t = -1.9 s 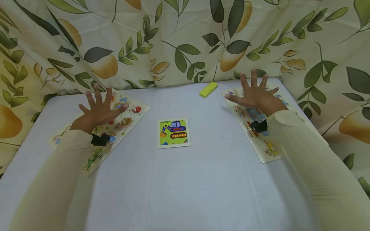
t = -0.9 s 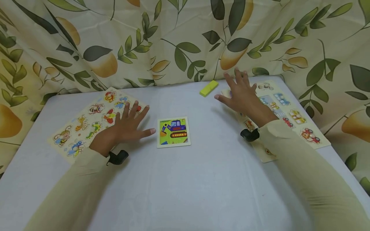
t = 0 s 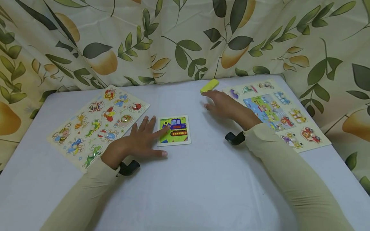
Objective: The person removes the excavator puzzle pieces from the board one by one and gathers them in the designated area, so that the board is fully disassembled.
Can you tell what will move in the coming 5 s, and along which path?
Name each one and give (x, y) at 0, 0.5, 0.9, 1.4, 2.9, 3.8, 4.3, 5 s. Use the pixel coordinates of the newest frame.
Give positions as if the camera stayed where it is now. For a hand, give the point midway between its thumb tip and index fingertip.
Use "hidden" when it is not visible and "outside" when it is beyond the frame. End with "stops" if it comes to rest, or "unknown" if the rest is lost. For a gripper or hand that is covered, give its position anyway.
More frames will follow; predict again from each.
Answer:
left hand: (174, 140) (179, 142) (182, 141) (180, 144) unknown
right hand: (209, 101) (198, 100) (186, 106) (176, 114) (170, 119) stops

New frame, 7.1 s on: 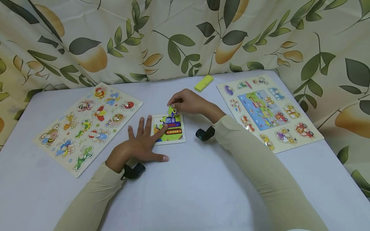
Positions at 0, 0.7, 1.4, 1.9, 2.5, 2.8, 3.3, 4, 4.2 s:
green puzzle corner piece with excavator arm joint: (172, 111) (185, 113) (189, 117) stops
right hand: (177, 106) (190, 108) (194, 112) (194, 113) (194, 113) (194, 113) (196, 109) (181, 107) (178, 109)

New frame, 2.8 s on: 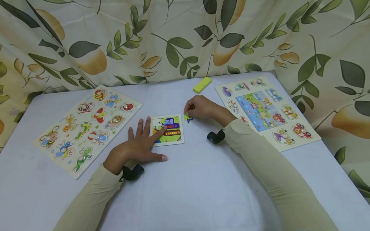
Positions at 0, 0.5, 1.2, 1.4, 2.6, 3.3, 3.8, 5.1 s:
left hand: (173, 142) (176, 138) (181, 140) unknown
right hand: (193, 114) (195, 110) (179, 109) (176, 111) (169, 120) (168, 119) (169, 118) (171, 117)

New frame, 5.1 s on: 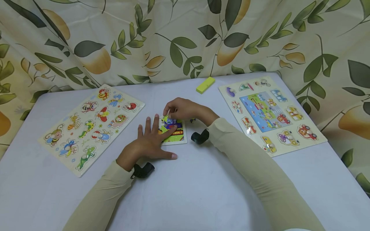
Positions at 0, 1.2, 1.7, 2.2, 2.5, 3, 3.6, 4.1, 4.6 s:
puzzle edge piece with blue cab window: (169, 120) (175, 115) (181, 114) (188, 113) (192, 112) (199, 114) (202, 116) stops
right hand: (174, 117) (181, 111) (186, 110) (193, 110) (198, 109) (205, 111) (207, 112) stops

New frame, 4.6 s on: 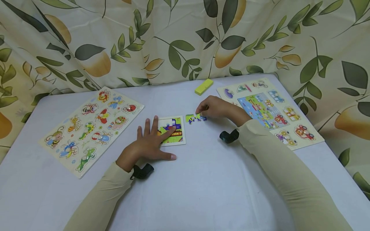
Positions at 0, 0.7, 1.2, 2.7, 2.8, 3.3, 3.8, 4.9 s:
right hand: (206, 114) (206, 112) (204, 109) (190, 113) (189, 113) (184, 116) (182, 119) (180, 120)

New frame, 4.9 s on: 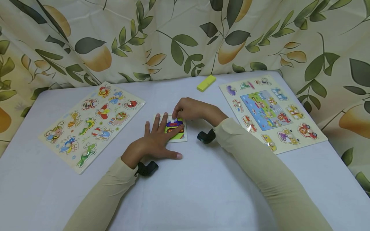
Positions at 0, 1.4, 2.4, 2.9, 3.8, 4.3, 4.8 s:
green puzzle corner piece with cab rear: (179, 119) (179, 119) (179, 118) (179, 117) (192, 112) (200, 110) (205, 110)
right hand: (182, 117) (182, 115) (182, 115) (182, 113) (195, 108) (202, 107) (208, 108)

